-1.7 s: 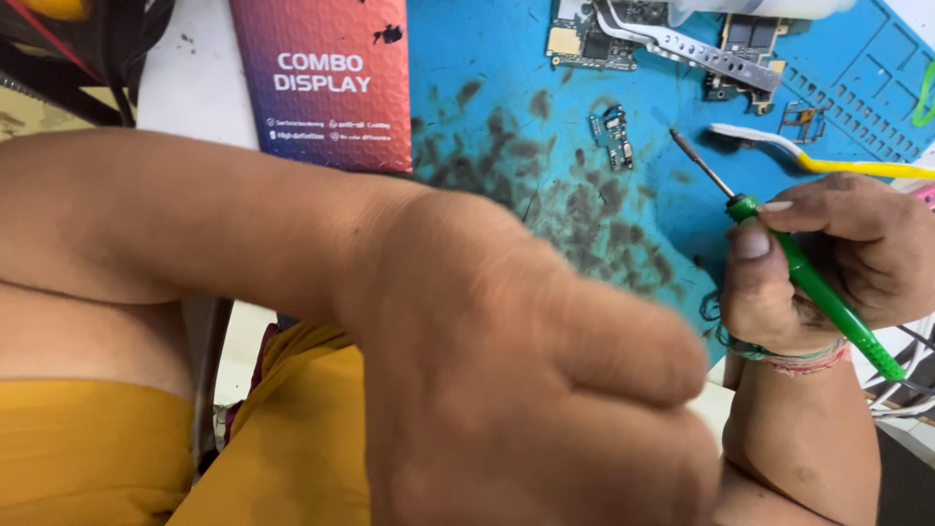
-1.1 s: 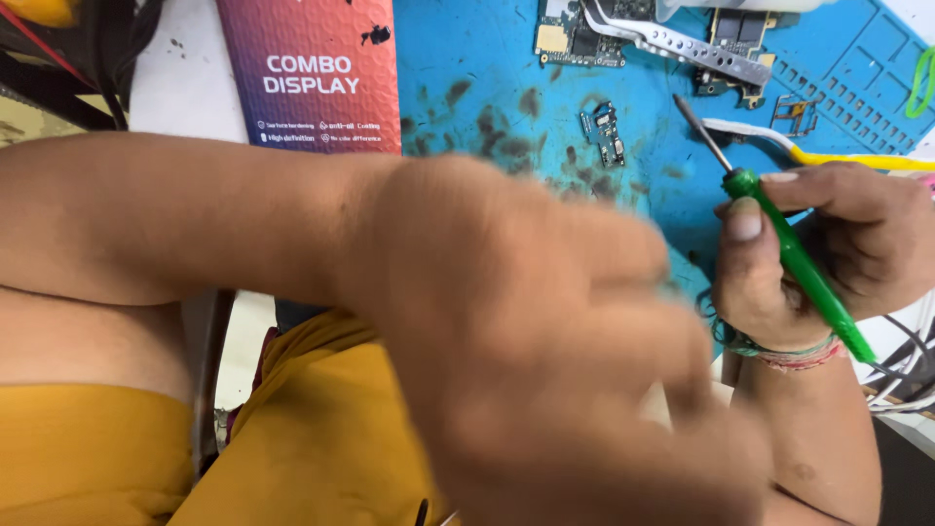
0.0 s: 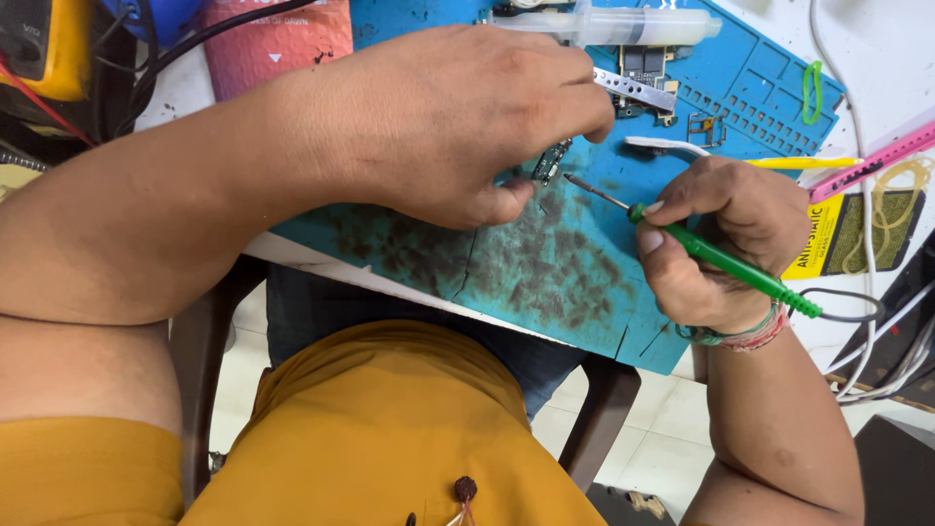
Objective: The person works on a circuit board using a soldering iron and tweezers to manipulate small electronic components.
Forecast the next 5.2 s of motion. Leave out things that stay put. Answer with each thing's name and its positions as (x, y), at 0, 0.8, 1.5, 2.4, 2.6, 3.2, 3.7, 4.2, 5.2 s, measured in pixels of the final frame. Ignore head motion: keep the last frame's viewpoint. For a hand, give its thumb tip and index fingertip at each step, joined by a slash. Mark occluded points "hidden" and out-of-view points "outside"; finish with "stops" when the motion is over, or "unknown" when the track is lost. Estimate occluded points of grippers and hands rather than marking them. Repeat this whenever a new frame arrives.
green soldering iron: (698, 248) (676, 252) (669, 253) (670, 257) (670, 259) (670, 259) (673, 258) (698, 261) (742, 228)
left hand: (526, 197)/(589, 132) (526, 165)/(541, 140) (522, 167)/(542, 145) (524, 173)/(535, 152) (523, 174)/(534, 153) (526, 174)/(534, 153) (526, 172)/(537, 151) (530, 172)/(538, 148) (534, 177)/(551, 127)
right hand: (655, 222)/(670, 215) (631, 225)/(648, 214) (626, 231)/(641, 218) (626, 232)/(639, 222) (627, 234)/(640, 224) (628, 231)/(643, 222) (630, 228)/(643, 221) (653, 225)/(671, 218) (693, 183)/(701, 199)

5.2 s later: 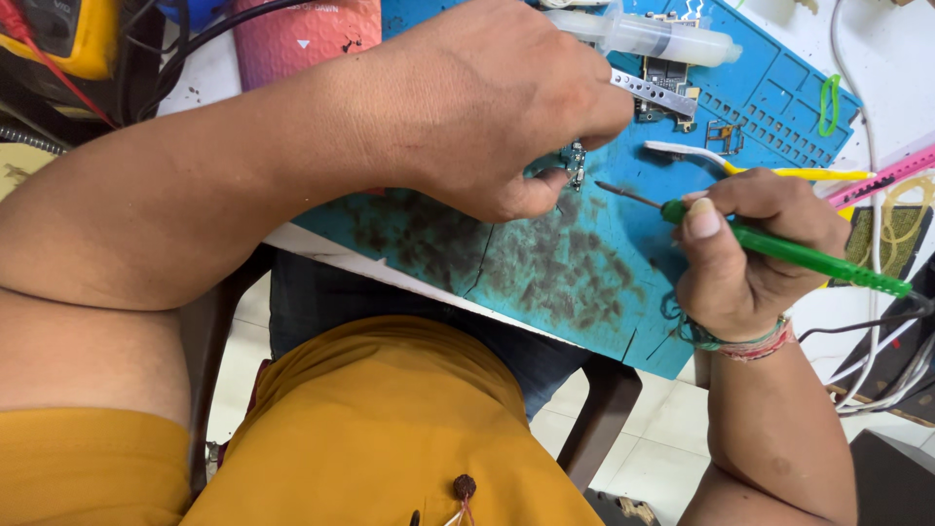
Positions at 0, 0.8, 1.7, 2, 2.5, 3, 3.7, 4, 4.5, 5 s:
green soldering iron: (757, 241) (725, 242) (725, 243) (724, 244) (724, 245) (729, 249) (723, 247) (724, 245) (724, 240) (711, 255)
small narrow circuit board: (576, 164) (572, 171) (572, 173) (573, 173) (572, 173) (574, 179) stops
left hand: (553, 183)/(573, 134) (549, 184)/(559, 155) (548, 184)/(558, 155) (548, 185)/(558, 158) (546, 186)/(556, 156) (546, 187)/(556, 160) (546, 187)/(551, 167) (547, 183)/(555, 166) stops
right hand: (710, 195)/(716, 211) (680, 200)/(689, 213) (679, 200)/(691, 214) (677, 198)/(691, 212) (678, 199)/(690, 213) (682, 201)/(694, 211) (676, 200)/(690, 214) (678, 199)/(690, 213) (674, 196)/(685, 213) (661, 206)/(677, 218)

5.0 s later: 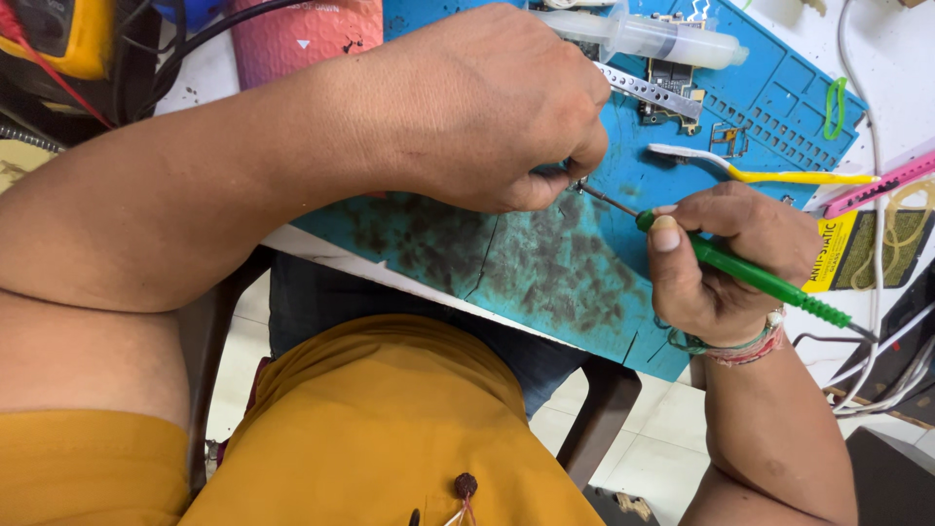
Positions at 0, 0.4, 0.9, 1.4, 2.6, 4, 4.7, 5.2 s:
green soldering iron: (716, 257) (709, 261) (710, 263) (706, 262) (707, 261) (701, 259) (709, 276) (713, 267)
left hand: (551, 185)/(562, 171) (550, 185)/(561, 171) (549, 187)/(563, 172) (550, 185)/(564, 170) (546, 183)/(561, 172) (549, 185)/(555, 149) (548, 182)/(568, 135) (553, 194)/(564, 138)

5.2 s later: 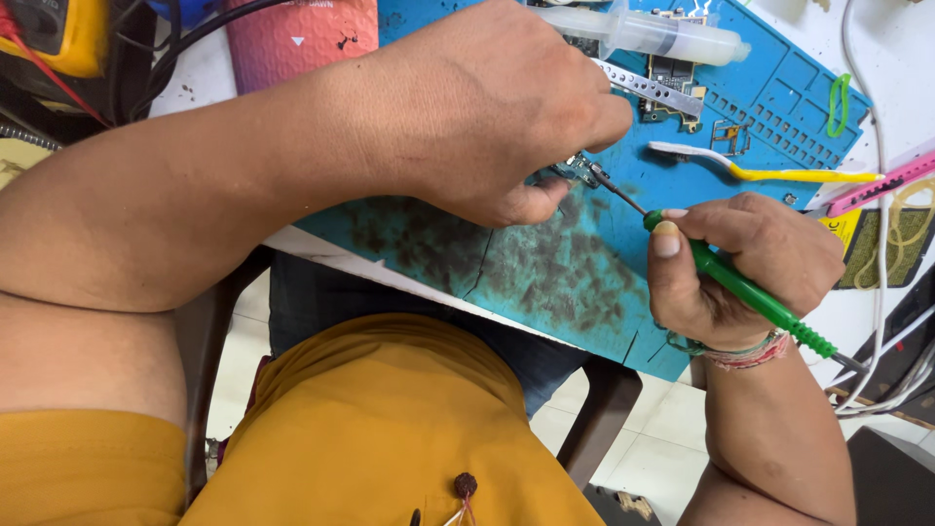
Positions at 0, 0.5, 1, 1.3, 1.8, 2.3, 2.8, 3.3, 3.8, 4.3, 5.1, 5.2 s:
green soldering iron: (716, 267) (705, 264) (706, 265) (705, 265) (706, 265) (748, 275) (784, 262) (760, 274) (707, 293) (696, 286) stops
small narrow circuit board: (579, 169) (581, 170) (582, 170) (580, 170) (582, 170) (581, 170) (579, 177) (560, 177) (560, 177) (566, 189) stops
left hand: (553, 192)/(565, 136) (553, 187)/(556, 144) (555, 187)/(556, 144) (554, 186)/(556, 146) (555, 186)/(556, 146) (554, 191)/(563, 140) (550, 191)/(570, 158) (531, 196)/(557, 161) (532, 205)/(562, 142) (541, 199)/(564, 161) (534, 202)/(535, 182) (535, 202)/(536, 182)
right hand: (667, 213)/(689, 219) (660, 208)/(681, 219) (662, 211)/(685, 220) (661, 214)/(682, 218) (661, 210)/(685, 220) (701, 218)/(729, 222) (737, 211)/(759, 218) (707, 223)/(727, 231) (656, 237)/(678, 248) (638, 236)/(662, 244) stops

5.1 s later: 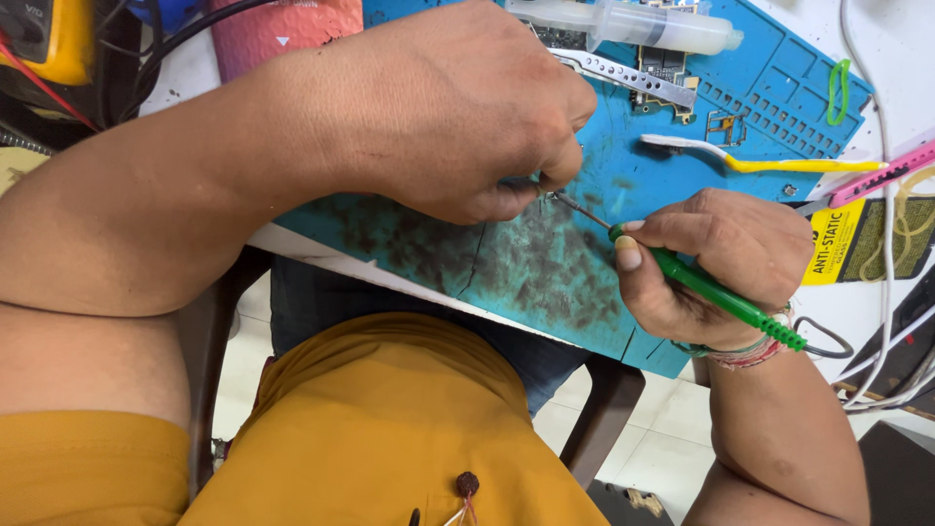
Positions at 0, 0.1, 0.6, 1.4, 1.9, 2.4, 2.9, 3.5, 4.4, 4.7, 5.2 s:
small narrow circuit board: (548, 187) (549, 187) (576, 159) stops

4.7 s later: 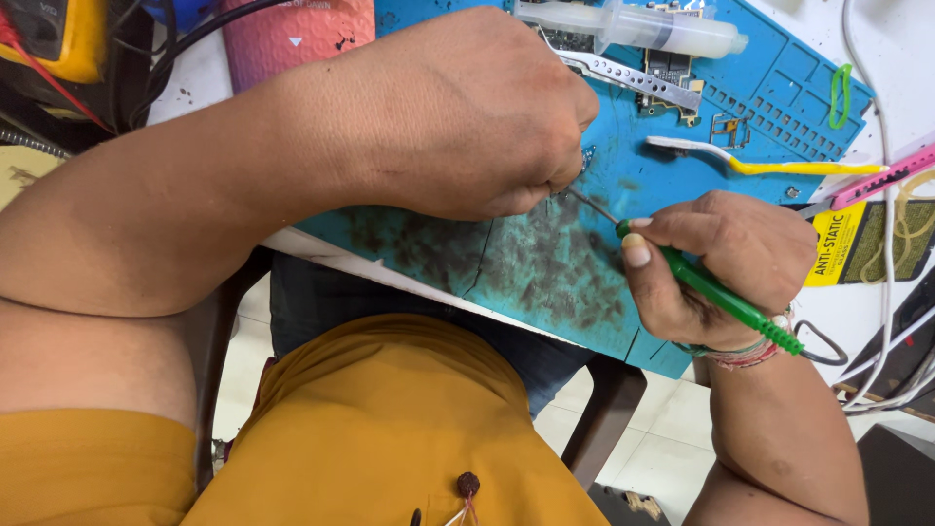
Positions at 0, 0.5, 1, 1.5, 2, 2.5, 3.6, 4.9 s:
green soldering iron: (685, 273) (682, 277) (682, 276) (682, 273) (679, 274) (725, 249) (676, 276) (677, 280)
small narrow circuit board: (586, 159) (585, 159) (585, 159) (584, 160) (582, 159) (584, 160) (583, 162) (570, 173)
left hand: (527, 192)/(518, 175) (526, 193)/(519, 179) (526, 190)/(518, 180) (525, 193)/(514, 179) (525, 191)/(514, 178) (524, 190)/(515, 176) (528, 190)/(516, 180) (520, 240)/(547, 197)
right hand: (631, 219)/(655, 231) (630, 223)/(653, 235) (631, 222)/(653, 234) (631, 222)/(655, 235) (632, 227)/(655, 240) (679, 210)/(699, 201) (632, 239)/(643, 234) (631, 244)/(644, 240)

